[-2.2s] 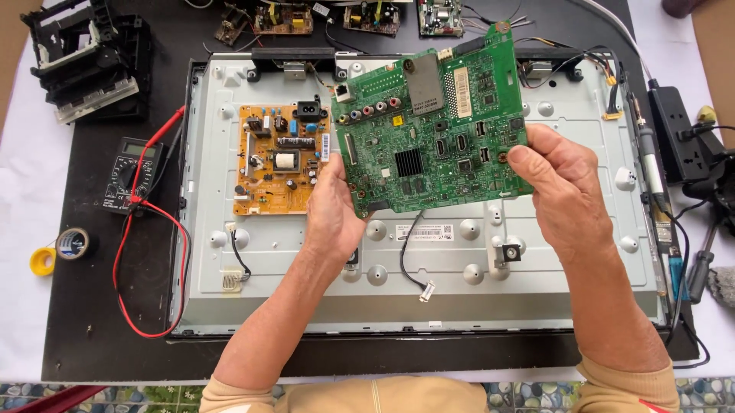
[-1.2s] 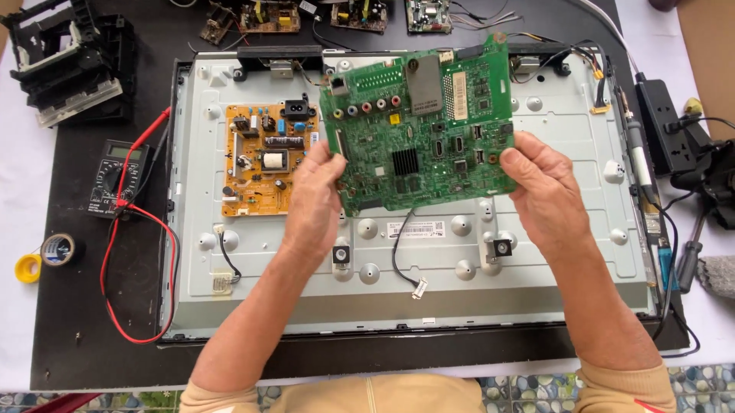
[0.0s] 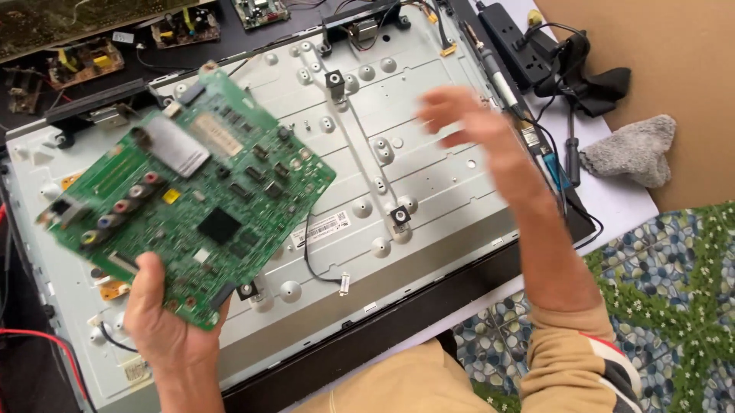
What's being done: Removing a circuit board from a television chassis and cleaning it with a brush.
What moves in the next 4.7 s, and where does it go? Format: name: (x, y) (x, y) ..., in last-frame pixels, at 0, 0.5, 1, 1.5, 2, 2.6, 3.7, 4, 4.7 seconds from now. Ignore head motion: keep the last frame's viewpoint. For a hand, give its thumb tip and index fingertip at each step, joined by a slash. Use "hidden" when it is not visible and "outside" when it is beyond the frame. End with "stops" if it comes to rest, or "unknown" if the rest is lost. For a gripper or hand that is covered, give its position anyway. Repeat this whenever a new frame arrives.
green circuit board: (189, 195) (178, 219) (184, 213) (180, 215) (188, 218) (189, 218) (166, 207) (28, 268) (36, 286)
paintbrush with gray and black handle: (540, 158) (540, 158) (540, 158) (533, 148) (536, 150) (535, 149) (562, 169) (463, 153) (301, 158)
left hand: (142, 260)/(155, 228) (137, 281)/(178, 228) (140, 274)/(192, 227) (148, 275)/(189, 223) (166, 279)/(174, 233) (167, 277)/(179, 222) (84, 307)/(136, 254) outside/(32, 326) outside/(30, 341)
right hand: (487, 112)/(450, 95) (556, 135)/(554, 128) (568, 125)/(559, 123) (543, 150)/(540, 146) (545, 153)/(541, 149) (541, 153)/(541, 155) (573, 161)/(566, 157) (409, 159)/(419, 145) (305, 164)/(314, 167)

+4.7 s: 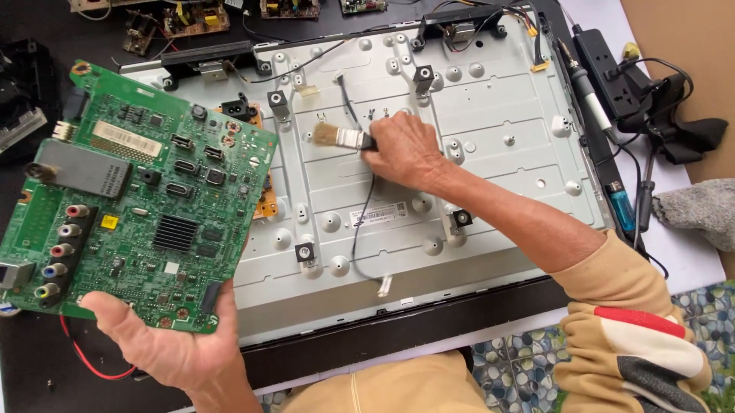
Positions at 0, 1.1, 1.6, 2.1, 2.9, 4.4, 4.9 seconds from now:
green circuit board: (140, 201) (368, 171) (387, 174) (384, 182) (385, 187) (387, 184) (392, 187)
paintbrush with gray and black handle: (374, 142) (552, 113) (502, 129) (421, 162) (407, 113) (388, 150) (362, 105)
left hand: (91, 300)/(120, 249) (345, 213)/(314, 220) (362, 214)/(340, 207) (367, 211)/(362, 187) (360, 209)/(328, 207) (360, 211)/(347, 189) (363, 214)/(322, 215)
right hand: (373, 150)/(381, 155) (559, 130)/(528, 95) (480, 120)/(472, 104) (393, 147)/(395, 145) (372, 140)/(380, 139) (363, 167)/(368, 163) (339, 130)/(345, 125)

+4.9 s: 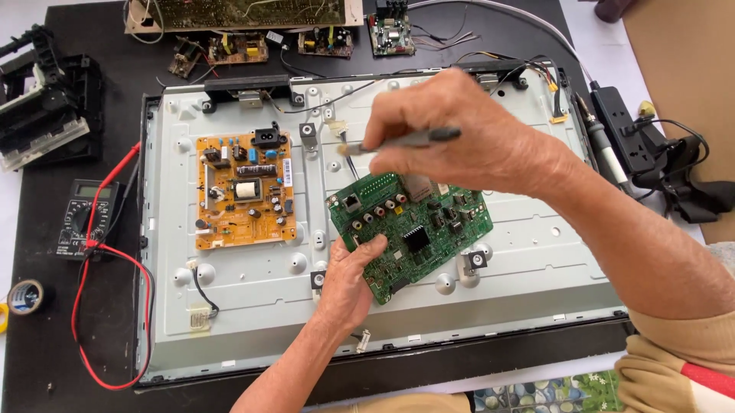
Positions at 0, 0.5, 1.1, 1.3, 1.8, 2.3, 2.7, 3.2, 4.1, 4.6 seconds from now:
green circuit board: (410, 218) (410, 215) (420, 232) (416, 219) (415, 220) (408, 218) stops
paintbrush with gray and black handle: (396, 142) (418, 185) (366, 205) (385, 113) (446, 121) (443, 176) (431, 163) (470, 141) (516, 101) (514, 98)
left hand: (381, 242)/(338, 237) (386, 234)/(350, 231) (392, 242)/(367, 228) (390, 240)/(345, 239) (384, 245)/(337, 245) (385, 239)/(333, 248) (380, 239)/(330, 243) (374, 242)/(346, 236) (375, 245)/(322, 252) (372, 243)/(343, 239)
right hand: (376, 165)/(382, 162) (397, 210)/(395, 206) (343, 225)/(349, 218) (351, 147)/(368, 138) (417, 127)/(431, 127) (413, 187)/(427, 193) (392, 162)/(410, 165) (447, 152)/(454, 163) (499, 94)/(497, 99) (479, 103)/(485, 108)

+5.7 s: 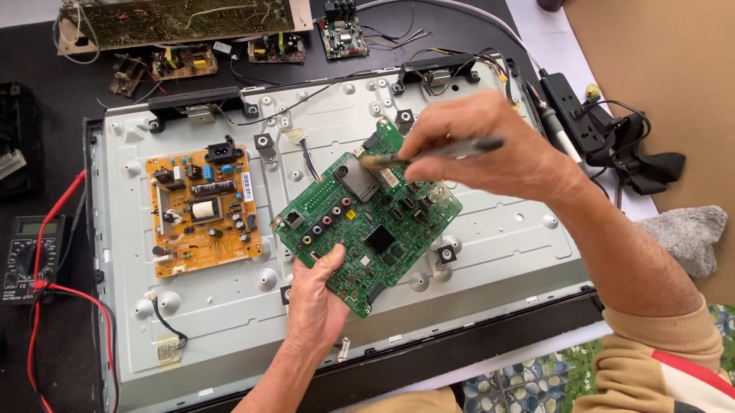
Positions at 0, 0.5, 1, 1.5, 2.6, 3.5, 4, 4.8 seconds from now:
green circuit board: (369, 218) (364, 217) (361, 217) (358, 211) (358, 210) (361, 209) (355, 208) (359, 212)
paintbrush with gray and black handle: (430, 154) (446, 157) (477, 126) (514, 154) (493, 158) (497, 167) (446, 184) (460, 197)
left hand: (337, 249)/(331, 240) (336, 252)/(300, 258) (335, 250)/(299, 253) (329, 248)/(290, 242) (333, 249)/(282, 268) (333, 248)/(290, 254) (329, 247)/(294, 238) (335, 250)/(283, 260)
right hand: (407, 173)/(405, 159) (421, 167)/(423, 163) (457, 140)/(457, 134) (479, 160)/(487, 158) (475, 151)/(478, 158) (478, 161)/(478, 161) (423, 197)/(431, 193) (440, 217)/(444, 201)

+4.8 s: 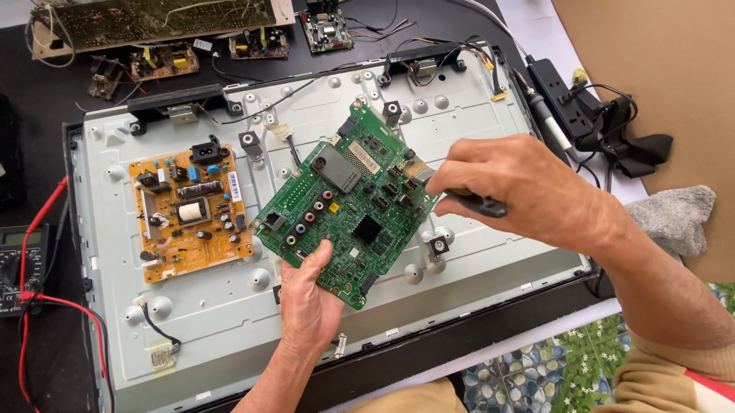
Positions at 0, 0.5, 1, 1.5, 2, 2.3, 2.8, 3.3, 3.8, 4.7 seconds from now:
paintbrush with gray and black handle: (450, 188) (440, 170) (424, 196) (416, 163) (416, 197) (454, 196) (460, 213) (448, 180) (491, 208) (558, 140)
left hand: (328, 247)/(277, 260) (331, 250)/(281, 269) (331, 240)/(302, 226) (338, 242)/(304, 221) (333, 239)/(309, 212) (324, 245)/(299, 229) (325, 242)/(301, 226) (319, 240)/(298, 220) (327, 239)/(299, 226) (326, 238)/(293, 238)
right hand: (432, 210)/(435, 193) (409, 178)/(418, 174) (408, 189)/(418, 198) (392, 154)/(404, 171) (397, 198)/(410, 209) (421, 192)/(426, 195) (437, 224)/(449, 229) (426, 186)/(434, 188) (461, 207)/(470, 208) (523, 144)/(525, 148)

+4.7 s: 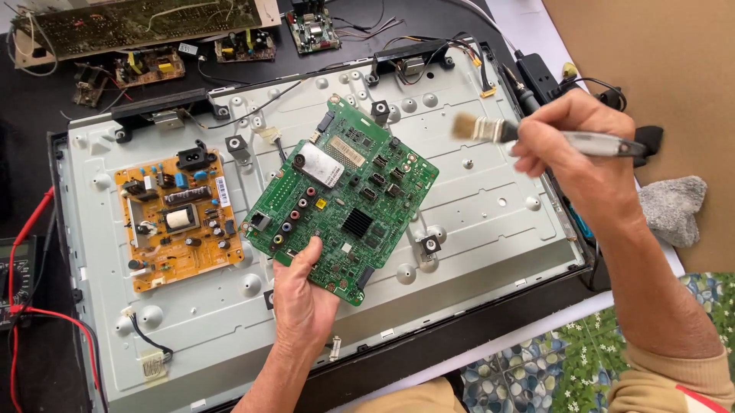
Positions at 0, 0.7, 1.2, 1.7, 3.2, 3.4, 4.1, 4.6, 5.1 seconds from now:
green circuit board: (342, 203) (335, 201) (338, 201) (331, 191) (320, 164) (323, 164) (339, 163) (352, 167) (349, 170)
paintbrush with gray and black handle: (546, 138) (496, 195) (426, 231) (438, 220) (416, 286) (428, 260) (391, 263) (411, 253) (402, 226)
left hand: (317, 242)/(285, 242) (313, 239)/(290, 224) (311, 233)/(296, 206) (306, 227)/(291, 205) (294, 201)/(292, 191) (300, 205)/(305, 199) (303, 207)/(305, 191) (306, 210)/(314, 192) (314, 209)/(315, 186)
right hand: (511, 142)/(513, 146) (458, 214)/(462, 198) (414, 254)/(409, 234) (404, 240)/(403, 213) (399, 299)/(401, 282) (396, 269)/(399, 253) (373, 274)/(367, 265) (398, 264)/(393, 254) (382, 238)/(380, 232)

